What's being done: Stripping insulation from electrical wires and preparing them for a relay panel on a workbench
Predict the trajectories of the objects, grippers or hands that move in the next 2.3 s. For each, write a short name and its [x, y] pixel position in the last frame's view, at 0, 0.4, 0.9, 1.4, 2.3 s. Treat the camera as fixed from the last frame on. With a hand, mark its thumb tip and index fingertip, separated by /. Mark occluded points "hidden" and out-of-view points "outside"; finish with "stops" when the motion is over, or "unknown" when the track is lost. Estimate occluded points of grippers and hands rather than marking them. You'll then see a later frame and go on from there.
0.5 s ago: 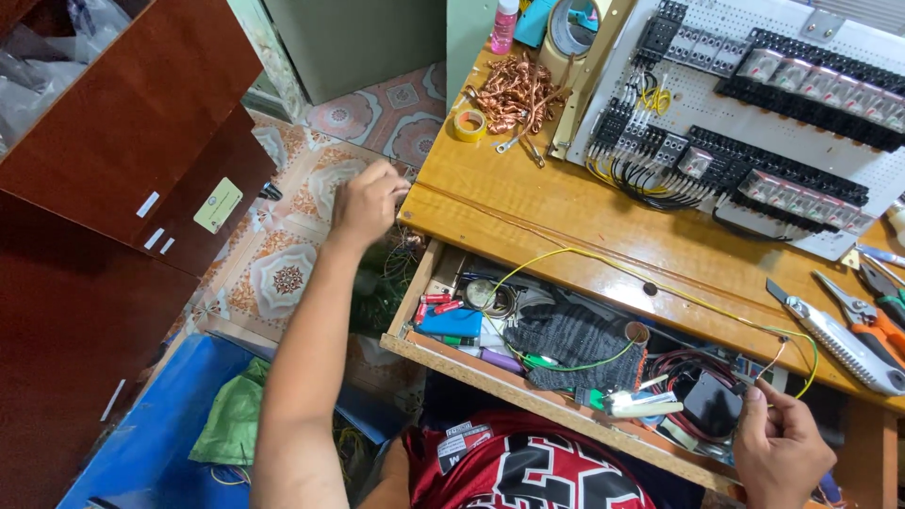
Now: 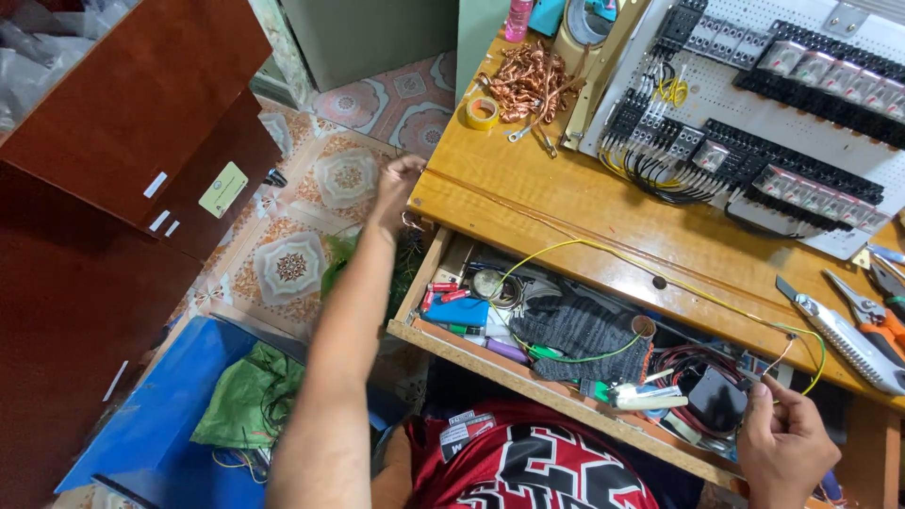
left hand: [422, 171]/[422, 164] [418, 197]/[422, 195] [409, 180]/[413, 181] [455, 193]/[457, 176] [705, 351]/[709, 359]
right hand: [764, 386]/[769, 378] [767, 388]/[772, 380] [762, 390]/[765, 380] [714, 390]/[726, 361] [654, 419]/[652, 389]

